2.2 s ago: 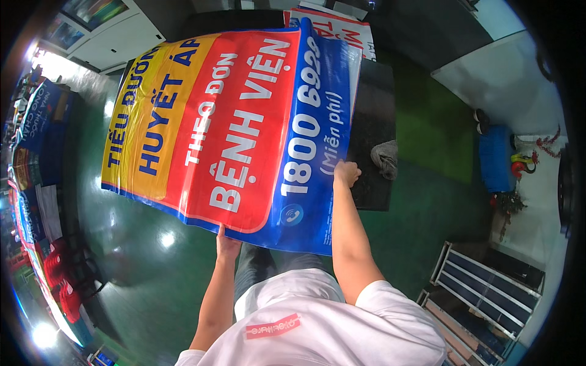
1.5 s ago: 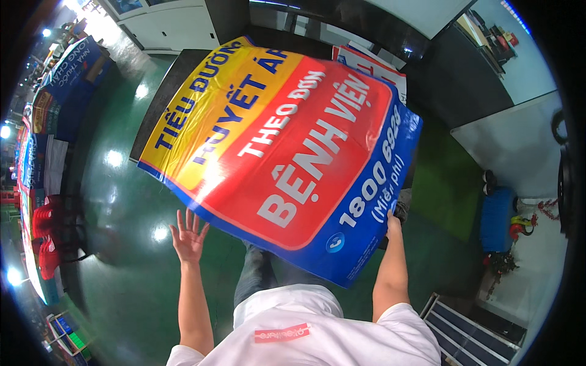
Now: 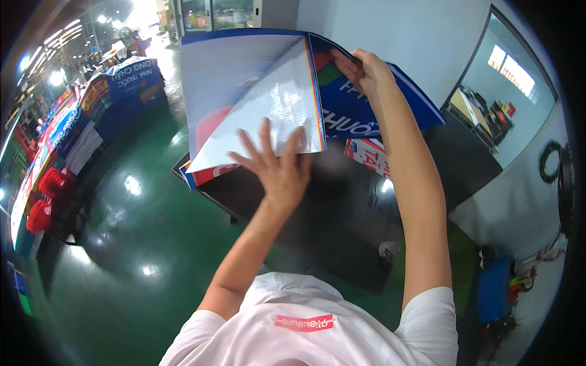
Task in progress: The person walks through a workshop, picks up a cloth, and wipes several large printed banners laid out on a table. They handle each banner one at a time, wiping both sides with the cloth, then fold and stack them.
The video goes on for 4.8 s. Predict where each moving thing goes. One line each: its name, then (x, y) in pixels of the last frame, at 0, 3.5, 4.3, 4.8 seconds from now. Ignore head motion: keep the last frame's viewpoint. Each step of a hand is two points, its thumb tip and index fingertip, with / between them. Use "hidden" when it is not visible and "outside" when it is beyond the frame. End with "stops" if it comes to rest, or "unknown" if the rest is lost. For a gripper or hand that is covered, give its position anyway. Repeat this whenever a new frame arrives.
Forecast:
blue, red and yellow pharmacy banner: (293, 101) (213, 25) (195, 102) (219, 60)
left hand: (297, 155)/(294, 134) (69, 39)/(72, 34) (129, 64)/(132, 64) unknown

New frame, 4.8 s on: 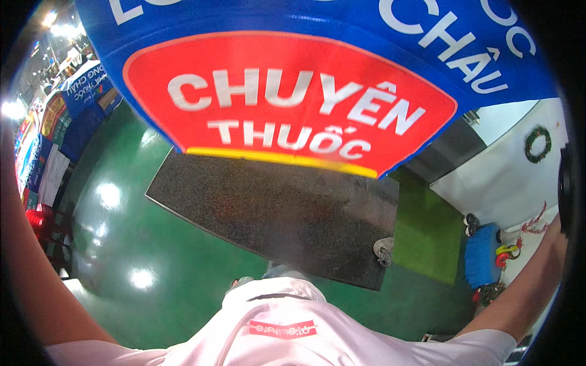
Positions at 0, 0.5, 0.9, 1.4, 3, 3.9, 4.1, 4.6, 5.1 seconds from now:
blue, red and yellow pharmacy banner: (276, 154) (276, 93) (250, 211) (274, 195) (310, 155) (263, 210) (243, 194) (207, 190) (230, 177)
white and purple Kingfoodmart banner: (356, 148) (356, 148) (356, 148) (356, 148) (356, 148) (356, 148) (356, 148) (356, 148) (369, 160)

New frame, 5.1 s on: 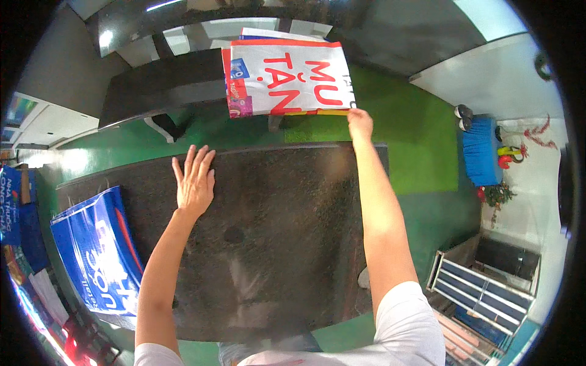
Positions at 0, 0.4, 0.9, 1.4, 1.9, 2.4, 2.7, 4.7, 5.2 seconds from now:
white and purple Kingfoodmart banner: (289, 79) (289, 81) (291, 75) outside hidden (299, 301) (373, 308) (499, 176) (286, 178)
left hand: (209, 174)/(208, 153) (208, 178)/(206, 157) (214, 179)/(211, 157) (223, 159)/(213, 137) unknown
right hand: (350, 113)/(349, 110) (320, 94)/(321, 101) (321, 84)/(321, 91) outside unknown

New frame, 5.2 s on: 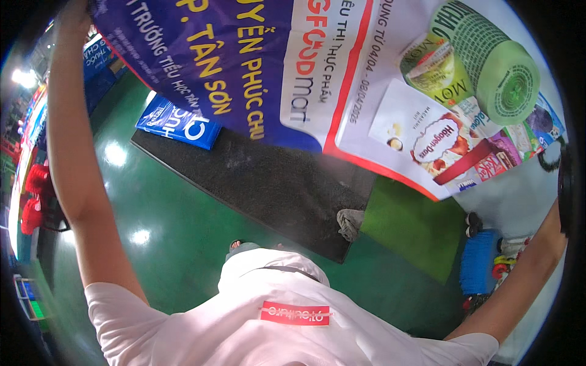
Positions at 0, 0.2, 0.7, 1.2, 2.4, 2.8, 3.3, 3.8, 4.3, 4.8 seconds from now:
white and purple Kingfoodmart banner: (334, 82) (333, 75) (308, 125) (270, 156) (323, 155) stops
gray wiping cloth: (350, 224) (350, 224) (364, 247) (377, 269) (392, 170) (412, 133) (372, 164) (338, 226) (374, 216) (432, 182)
left hand: outside outside outside outside (314, 148)/(325, 127) (311, 152)/(322, 131) (310, 150)/(319, 129) (313, 143)/(322, 124) (311, 142)/(321, 123) (396, 199)/(400, 173)

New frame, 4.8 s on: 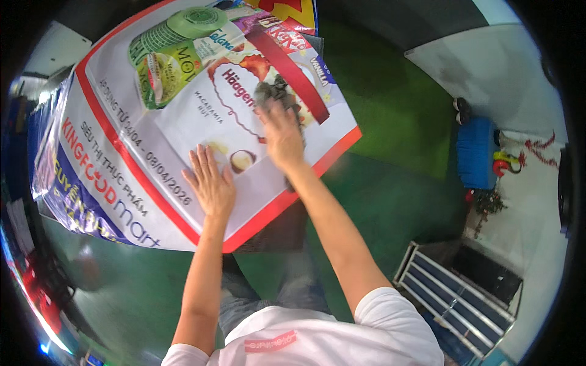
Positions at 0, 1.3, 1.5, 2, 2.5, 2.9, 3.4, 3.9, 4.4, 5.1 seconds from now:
white and purple Kingfoodmart banner: (179, 128) (179, 128) (188, 151) (210, 162) (227, 146) (238, 154) (238, 141) (226, 131) (226, 133) (209, 108)
gray wiping cloth: (277, 102) (298, 101) (299, 101) (322, 205) (301, 188) (242, 26) (256, 11) outside outside (252, 37)
left hand: (226, 172)/(207, 149) (332, 231)/(342, 225) (314, 188)/(309, 179) (357, 166)/(342, 158) (328, 224)/(318, 218) (342, 231)/(336, 223) (345, 235)/(335, 231) (339, 244)/(328, 242) (341, 249)/(335, 248) (247, 135)/(219, 137)
right hand: (268, 130)/(260, 109) (302, 106)/(288, 99) (311, 108)/(296, 103) (343, 208)/(330, 216) (310, 214)/(293, 227) (234, 42)/(221, 31) (266, 15)/(254, 9) (282, 6)/outside outside (228, 53)/(226, 30)

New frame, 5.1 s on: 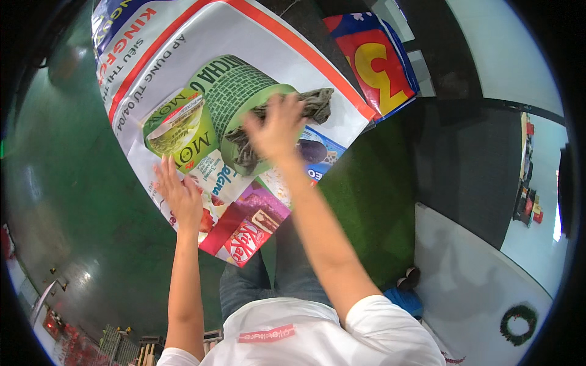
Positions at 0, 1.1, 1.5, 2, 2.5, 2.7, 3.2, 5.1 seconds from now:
white and purple Kingfoodmart banner: (211, 114) (211, 114) (211, 114) (211, 114) (201, 99) (202, 101) (202, 99) (127, 137)
gray wiping cloth: (275, 126) (269, 92) (305, 31) (328, 103) (334, 86) (340, 90) (369, 99) (154, 64)
left hand: (185, 177)/(169, 157) (194, 157)/(176, 142) unknown
right hand: (243, 117)/(276, 94) (255, 112)/(256, 107) (288, 52)/(291, 47) (324, 123)/(331, 105) (322, 73)/(335, 65) (324, 71)/(327, 64) (360, 74)/(361, 63) (254, 35)/(246, 26)

